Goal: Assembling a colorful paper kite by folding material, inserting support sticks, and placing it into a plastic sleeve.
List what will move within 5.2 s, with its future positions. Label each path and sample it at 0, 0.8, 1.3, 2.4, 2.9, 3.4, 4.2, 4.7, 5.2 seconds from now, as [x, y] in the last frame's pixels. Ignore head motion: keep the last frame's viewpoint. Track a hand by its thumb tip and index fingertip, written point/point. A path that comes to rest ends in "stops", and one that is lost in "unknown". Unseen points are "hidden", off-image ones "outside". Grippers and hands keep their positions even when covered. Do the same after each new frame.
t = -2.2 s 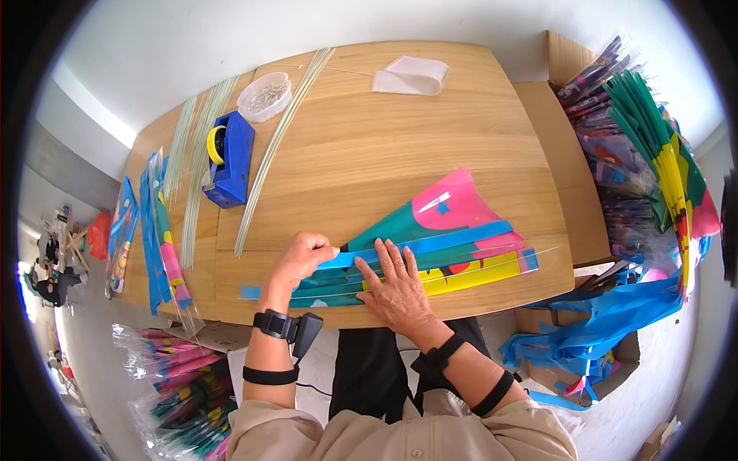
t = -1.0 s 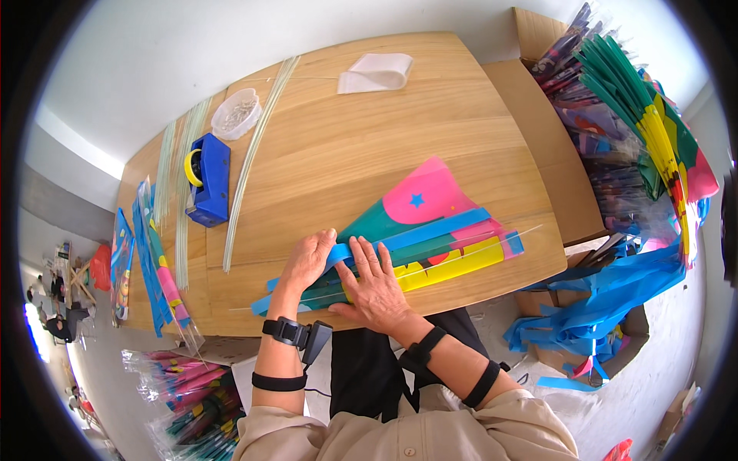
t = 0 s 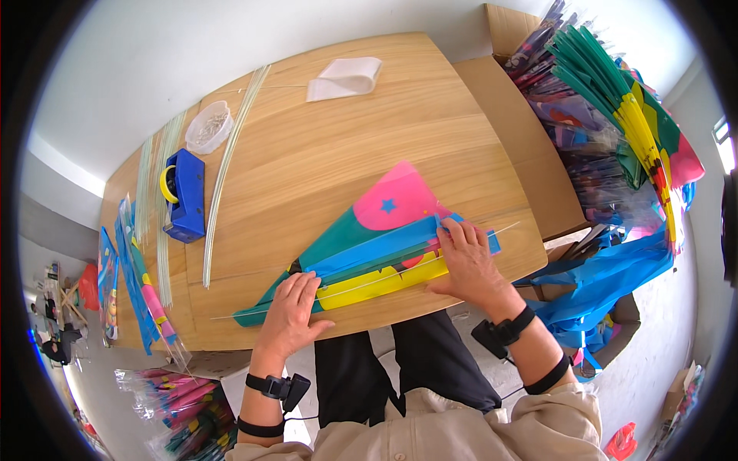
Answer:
colorful cartoon kite: [371, 251] [367, 239] [371, 230] [317, 173] [290, 220] [279, 237] [274, 235] [275, 237] [282, 237]
clear plastic sleeve: hidden hidden hidden hidden hidden hidden [360, 107] [371, 111] [420, 152]
whitish stack of plastic sleeves: [346, 78] [346, 78] [346, 78] [346, 78] [346, 78] [348, 85] [380, 118] stops
left hand: [325, 313]/[318, 282] [307, 271]/[309, 259] [305, 269]/[300, 258] [275, 239]/[260, 228] [292, 290]/[294, 291] [282, 329]/[284, 330] [279, 321]/[280, 316] [278, 323]/[282, 322] [282, 315]/[281, 318]
right hand: [434, 273]/[443, 230] [433, 218]/[441, 216] [450, 194]/[454, 183] [411, 194]/[409, 188] [342, 205]/[345, 201] [373, 81]/[375, 73] [386, 116]/[395, 125] [406, 98]/[406, 98] [498, 168]/[494, 169]

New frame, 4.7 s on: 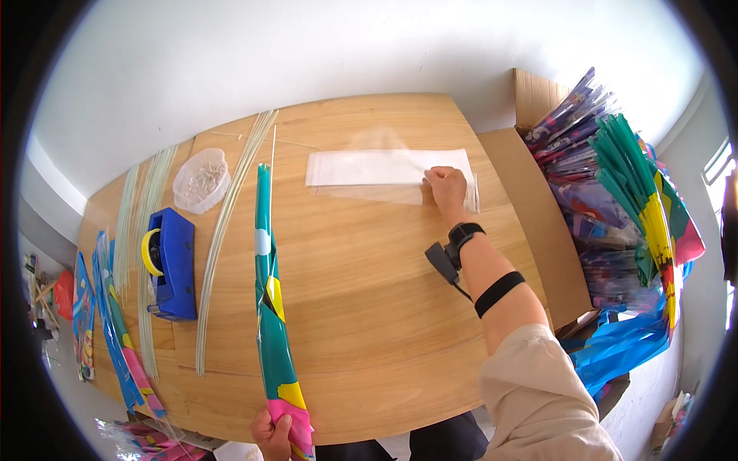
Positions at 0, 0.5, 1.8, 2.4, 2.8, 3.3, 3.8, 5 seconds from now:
colorful cartoon kite: [273, 320] [285, 329] [263, 447] outside [273, 457] [298, 457] [393, 433] [316, 368]
clear plastic sleeve: [386, 184] [436, 237] [456, 323] [459, 328] [468, 332] [479, 344] [472, 379] [314, 304]
left hand: [281, 413]/[284, 411] [288, 410]/[286, 412] outside outside outside outside outside outside
right hand: [426, 174]/[426, 174] [515, 260]/[511, 260] [441, 364]/[441, 336] [377, 376]/[394, 355] [394, 372]/[399, 371] [413, 380]/[416, 379] outside [329, 398]/[331, 395]

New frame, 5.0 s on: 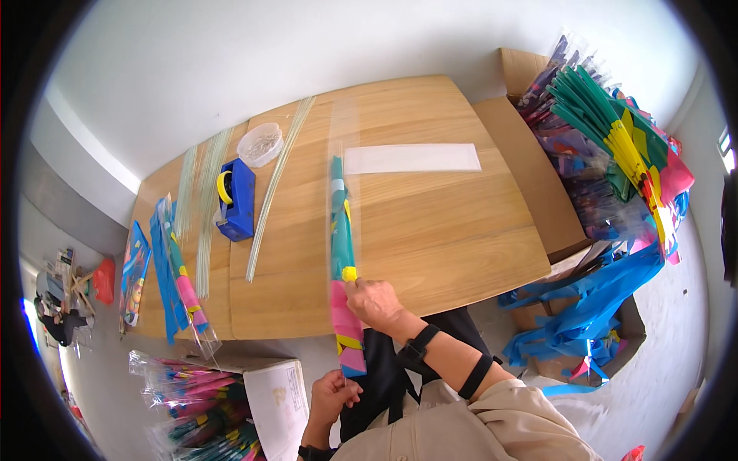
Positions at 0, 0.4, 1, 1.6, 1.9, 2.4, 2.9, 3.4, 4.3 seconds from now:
colorful cartoon kite: [344, 267] [351, 244] [351, 204] stops
left hand: [354, 385]/[355, 376] [365, 357]/[362, 339] [359, 318]/[335, 298] [340, 309]/[354, 324] [349, 310]/[357, 326] [349, 313]/[351, 327] [351, 317]/[350, 331] [345, 317]/[359, 294] [356, 335]/[357, 306]
right hand: [352, 295]/[354, 292] [365, 305]/[367, 302] [367, 314]/[370, 312] [360, 322]/[359, 317] [359, 324]/[360, 321] [355, 324]/[359, 321] [499, 281]/[500, 285] [411, 311]/[391, 297] [394, 317]/[380, 305]

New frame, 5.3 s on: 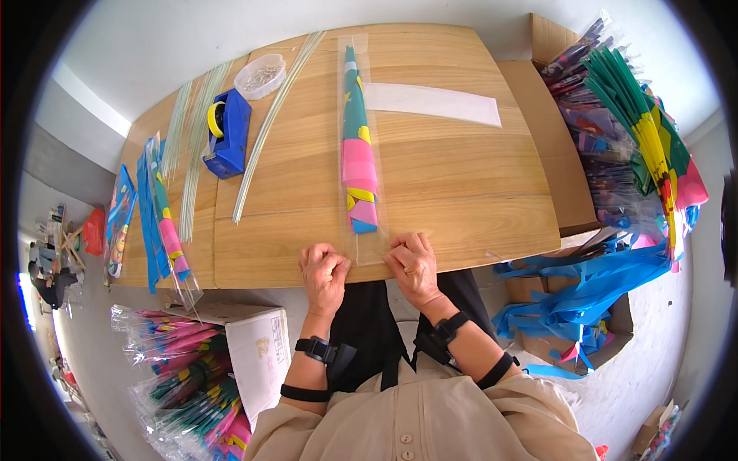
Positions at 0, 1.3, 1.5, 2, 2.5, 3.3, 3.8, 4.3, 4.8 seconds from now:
colorful cartoon kite: [356, 142] [357, 142] [357, 138] [176, 183] [172, 210] stops
clear plastic sleeve: [357, 150] [357, 148] [358, 143] [176, 188] [173, 214] stops
colorful cartoon kite: hidden hidden hidden hidden hidden [698, 148] [531, 179] [417, 233] [389, 101]
left hand: [348, 262]/[343, 264] [372, 234]/[337, 216] [379, 224]/[361, 224] [194, 263]/[193, 266] [251, 249]/[245, 240] [362, 249]/[360, 243] [412, 226]/[438, 195] [313, 182]/[309, 185] [279, 186]/[289, 162]
right hand: [390, 259]/[394, 257] [379, 291]/[393, 242] [380, 291]/[394, 244] [428, 273]/[440, 233] [532, 294]/[537, 293] [684, 194]/[683, 196] [574, 281]/[584, 277] [585, 260]/[587, 251] [643, 270]/[651, 257]

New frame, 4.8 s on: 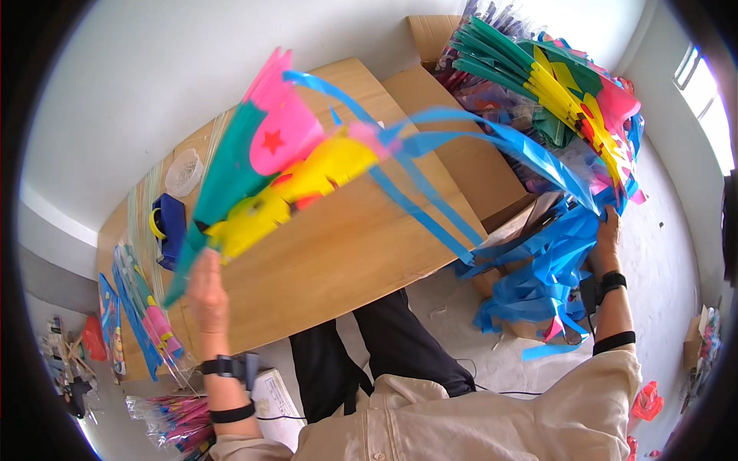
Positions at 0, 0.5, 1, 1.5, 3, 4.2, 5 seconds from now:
colorful cartoon kite: [271, 173] [331, 224] [321, 226] [315, 214] [324, 222] [344, 197] [338, 216]
left hand: [209, 272]/[209, 252] [291, 296]/[294, 283] [295, 291]/[289, 277] [241, 256]/[230, 246] [268, 331]/[256, 311] [405, 276]/[406, 260] [314, 254]/[315, 229]
right hand: [599, 218]/[603, 201] [423, 313]/[422, 293] [384, 279]/[383, 248] [385, 282]/[383, 250] [413, 270]/[421, 238] [402, 273]/[409, 247] [404, 269]/[415, 240]

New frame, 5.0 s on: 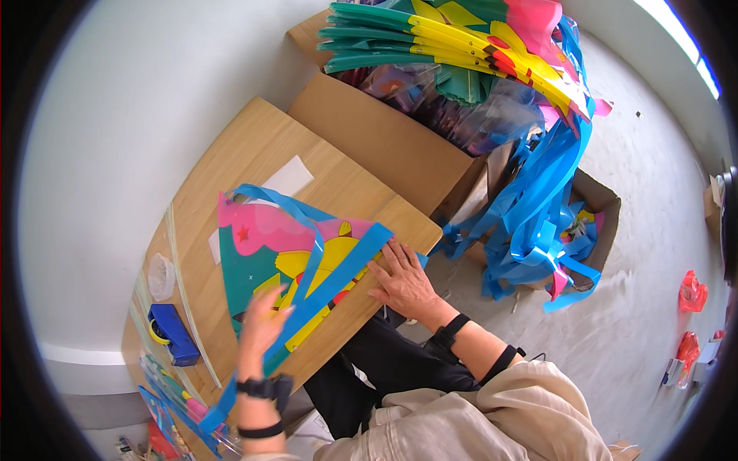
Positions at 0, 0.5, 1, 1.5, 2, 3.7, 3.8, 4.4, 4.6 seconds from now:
colorful cartoon kite: [288, 271] [284, 272] [281, 273] [280, 274] [274, 280] [262, 292] [273, 282] stops
left hand: [285, 313]/[276, 290] [357, 271]/[345, 271] [340, 286]/[329, 287] [296, 344]/[286, 338] [285, 357]/[277, 352] [331, 320]/[305, 286] [306, 321]/[284, 294] [315, 354]/[287, 339] [316, 354]/[286, 339]
right hand: [372, 293]/[369, 262] [373, 295]/[370, 262] [384, 281]/[381, 247] [376, 273]/[376, 232] [380, 268]/[381, 227] [307, 371]/[286, 338] [304, 371]/[284, 337] [316, 354]/[297, 324] [301, 313]/[303, 287]

